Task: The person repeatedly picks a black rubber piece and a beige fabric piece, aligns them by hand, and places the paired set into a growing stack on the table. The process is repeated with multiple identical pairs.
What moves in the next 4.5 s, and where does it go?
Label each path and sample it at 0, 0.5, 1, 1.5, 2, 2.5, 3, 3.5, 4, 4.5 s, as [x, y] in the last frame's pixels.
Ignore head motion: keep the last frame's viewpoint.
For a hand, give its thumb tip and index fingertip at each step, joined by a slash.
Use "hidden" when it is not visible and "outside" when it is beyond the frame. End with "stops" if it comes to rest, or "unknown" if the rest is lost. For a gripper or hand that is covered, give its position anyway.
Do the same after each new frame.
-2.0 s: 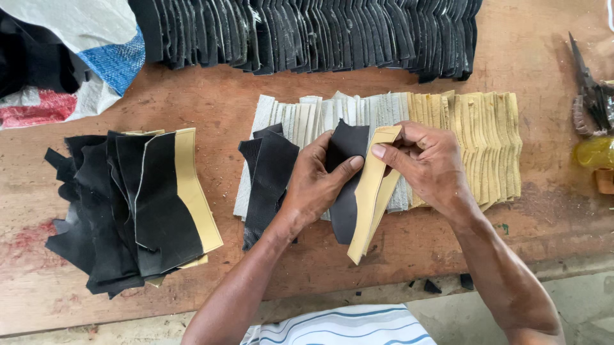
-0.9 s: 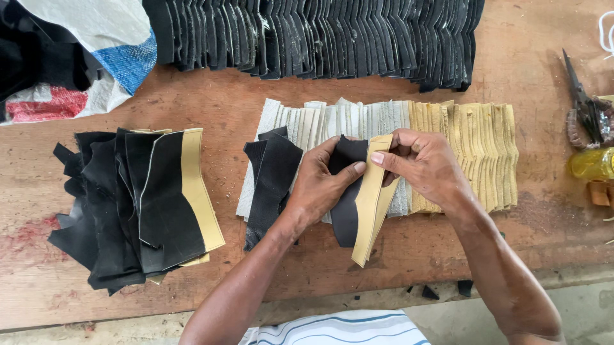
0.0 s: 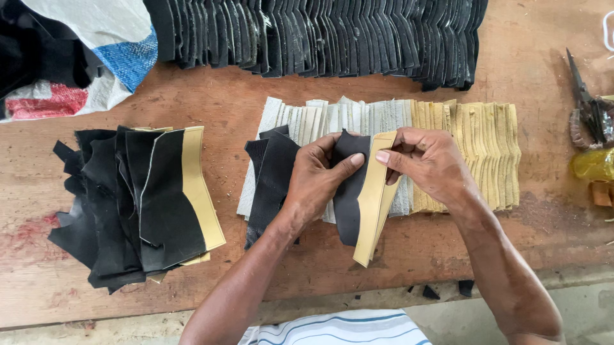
black rubber piece: [349, 190] [351, 191] [351, 191] [347, 191] [350, 191] [347, 193] [349, 194] [349, 195] [349, 195] [346, 205]
left hand: [362, 158]/[363, 144] [363, 161]/[364, 141] [362, 161]/[362, 139] [359, 155]/[355, 136] [360, 153]/[358, 135] [360, 155]/[351, 131] [358, 156]/[354, 131] stops

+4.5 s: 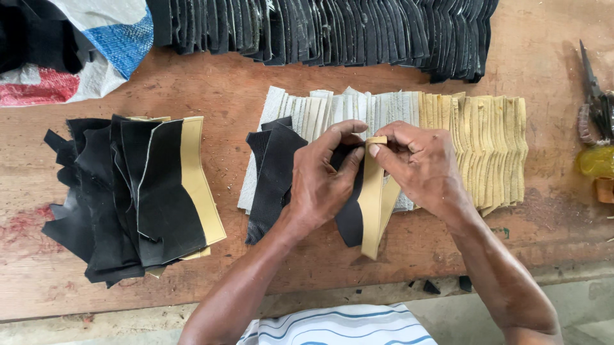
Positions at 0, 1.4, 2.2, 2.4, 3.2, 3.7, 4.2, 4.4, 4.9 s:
black rubber piece: [349, 199] [320, 157] [401, 158] [392, 163] [377, 168] [374, 166] [374, 165] [373, 166] [373, 171]
beige fabric strip: [371, 196] [343, 128] [375, 146] [365, 155] [350, 160] [347, 163] [346, 158] [346, 161] [346, 169]
left hand: [362, 152]/[362, 123] [272, 96]/[275, 93] [368, 163]/[373, 128] [372, 160]/[374, 142] [359, 161]/[360, 147] [358, 158]/[356, 141] [355, 157]/[354, 137] [356, 158]/[355, 139] [352, 152]/[353, 138]
right hand: [377, 148]/[374, 145] [370, 173]/[364, 161] [401, 161]/[401, 144] [391, 163]/[390, 146] [375, 162]/[375, 151] [372, 159]/[370, 148] [371, 158]/[370, 145] [372, 161]/[368, 149] [371, 156]/[368, 147]

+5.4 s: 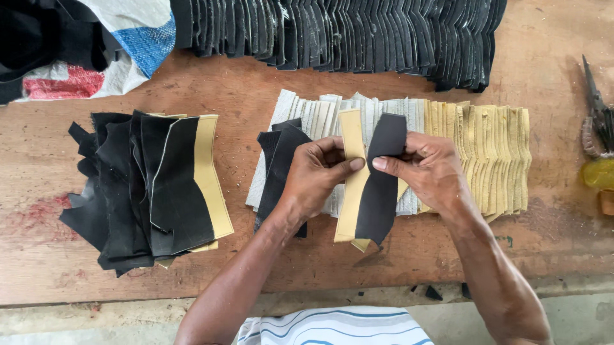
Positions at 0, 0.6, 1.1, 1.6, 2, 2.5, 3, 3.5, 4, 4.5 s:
black rubber piece: [383, 178] [382, 180] [378, 182] [379, 180] [379, 181] [380, 186] [380, 190] [379, 187] [377, 186] [372, 187]

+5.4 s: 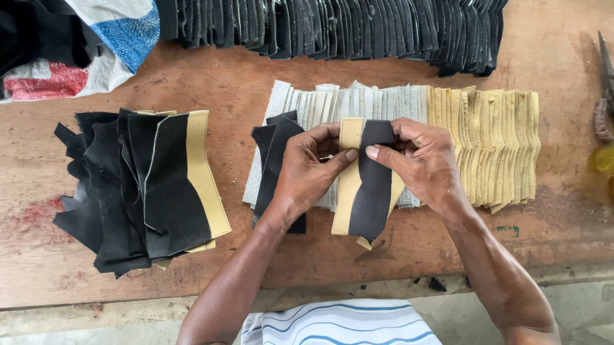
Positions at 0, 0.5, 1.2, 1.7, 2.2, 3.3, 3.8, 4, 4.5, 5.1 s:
black rubber piece: [374, 180] [373, 184] [375, 183] [378, 186] [379, 185] [369, 189] [371, 193] [374, 193] stops
beige fabric strip: [348, 176] [348, 181] [348, 180] [352, 183] [352, 180] [343, 184] [346, 190] [348, 190] [353, 194] [352, 194]
left hand: [357, 153]/[356, 132] [355, 156]/[356, 132] [355, 147]/[354, 129] [358, 155]/[359, 136] [349, 139]/[354, 129] [357, 151]/[354, 126] [358, 152]/[356, 127] [357, 150]/[357, 127] [358, 154]/[358, 139] [357, 149]/[358, 139]

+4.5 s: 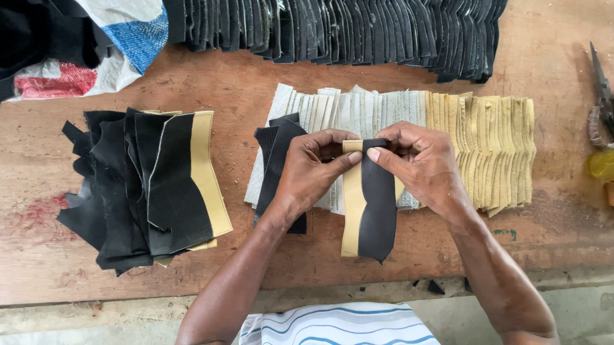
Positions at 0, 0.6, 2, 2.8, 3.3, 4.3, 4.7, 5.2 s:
black rubber piece: [379, 197] [378, 196] [379, 198] [372, 181] [346, 142] [186, 165] [184, 179] [184, 179]
beige fabric strip: [353, 196] [352, 195] [352, 201] [347, 180] [323, 162] [211, 156] [212, 173] [212, 173]
left hand: [358, 157]/[359, 142] [358, 152]/[359, 142] [357, 147]/[360, 140] [358, 153]/[356, 151] [312, 145]/[306, 122] [252, 209]/[218, 171] [313, 209]/[301, 165] [317, 179]/[319, 161]
right hand: [373, 153]/[372, 145] [371, 150]/[372, 144] [370, 147]/[368, 147] [369, 144]/[372, 150] [350, 191]/[358, 149] [216, 135]/[193, 99] [312, 160]/[305, 139] [378, 184]/[373, 168]

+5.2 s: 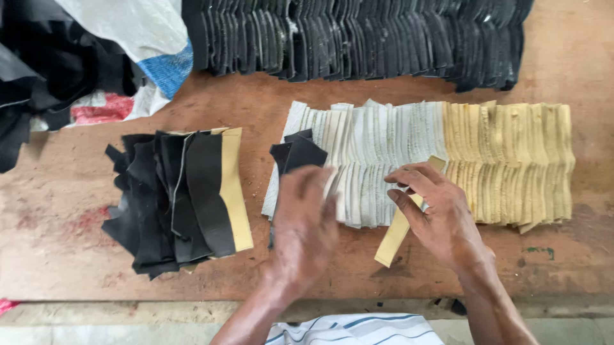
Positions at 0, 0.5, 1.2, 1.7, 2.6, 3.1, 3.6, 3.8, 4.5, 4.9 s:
bunch of black rubber pieces: [497, 40] [497, 40] [499, 32] [514, 27] [587, 39] [515, 127] [347, 169] [333, 205] [320, 204] [325, 202]
left hand: [329, 193]/[332, 174] [307, 190]/[282, 148] [426, 94]/[462, 47] [425, 94]/[478, 52] [454, 85]/[456, 25] [444, 122]/[487, 86] [359, 185]/[351, 145] [339, 211]/[325, 170] [320, 200]/[276, 157] [312, 199]/[289, 146]
right hand: [394, 196]/[389, 180] [363, 197]/[359, 180] [481, 47]/[505, 40] [494, 59]/[513, 27] [592, 63]/[601, 29] [580, 129]/[503, 94] [377, 196]/[384, 173] [352, 220]/[358, 199] [343, 222]/[356, 185] [363, 183]/[367, 138]

